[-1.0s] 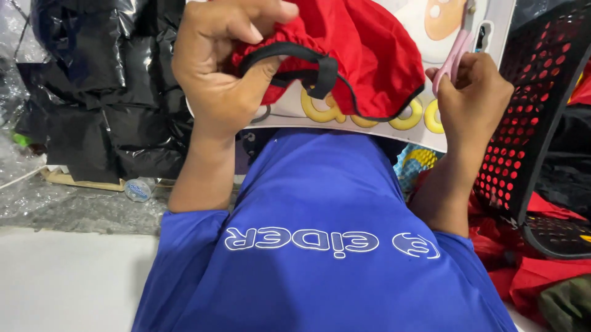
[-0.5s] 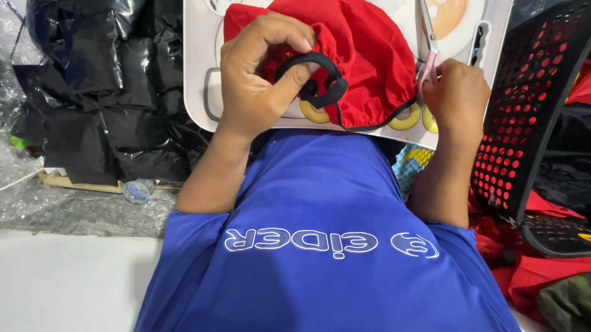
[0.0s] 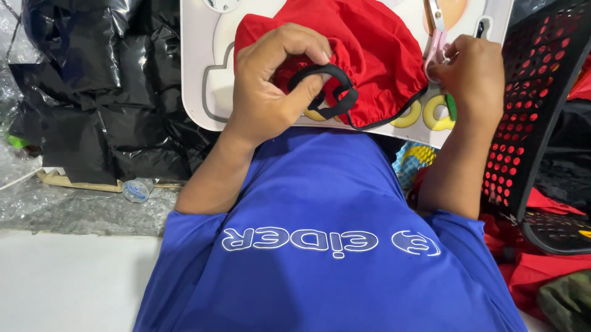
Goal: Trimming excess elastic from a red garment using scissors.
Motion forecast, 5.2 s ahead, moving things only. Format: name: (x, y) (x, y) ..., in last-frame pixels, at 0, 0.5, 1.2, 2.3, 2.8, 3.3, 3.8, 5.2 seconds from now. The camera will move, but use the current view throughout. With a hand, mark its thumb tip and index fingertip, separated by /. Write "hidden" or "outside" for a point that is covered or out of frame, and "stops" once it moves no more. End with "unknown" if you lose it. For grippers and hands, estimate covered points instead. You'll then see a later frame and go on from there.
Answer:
red garment with black elastic trim: (346, 55) (337, 47) (319, 62) (320, 75) (327, 63) (335, 68) (332, 67) (341, 64)
left hand: (323, 72)/(320, 62) (331, 81)/(334, 83) (254, 89)/(246, 105) (247, 65)/(248, 77) (275, 84)/(303, 85) (265, 83)/(269, 94) (261, 72)/(283, 80) (321, 79)/(319, 87)
right hand: (434, 65)/(448, 62) (338, 97)/(366, 87) (401, 93)/(409, 101) (390, 67)/(384, 66) (343, 89)/(358, 76) (404, 93)/(409, 100) (400, 91)/(405, 92) (400, 79)/(390, 82)

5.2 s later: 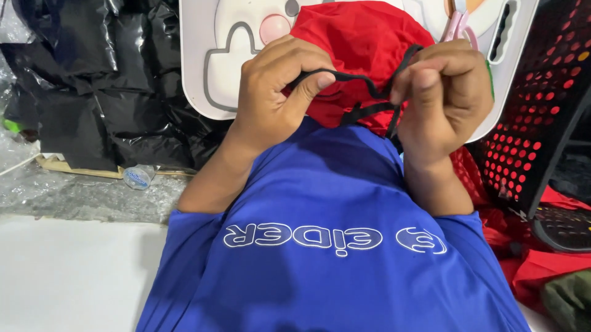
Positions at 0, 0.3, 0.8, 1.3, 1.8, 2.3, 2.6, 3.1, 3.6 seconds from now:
red garment with black elastic trim: (356, 53) (360, 47) (327, 42) (329, 44) (323, 42) (327, 47) (329, 50) (319, 42) (329, 44)
left hand: (333, 72)/(330, 79) (337, 75)/(343, 71) (227, 40)/(220, 50) (275, 40)/(269, 42) (317, 55)/(316, 66) (280, 44)/(279, 71) (294, 53)/(292, 79) (320, 56)/(339, 67) (295, 50)/(300, 68)
right hand: (422, 73)/(409, 75) (374, 73)/(379, 75) (442, 81)/(442, 88) (420, 78)/(424, 74) (371, 85)/(384, 77) (436, 89)/(426, 103) (429, 92)/(423, 105) (360, 95)/(380, 85) (423, 74)/(418, 92)

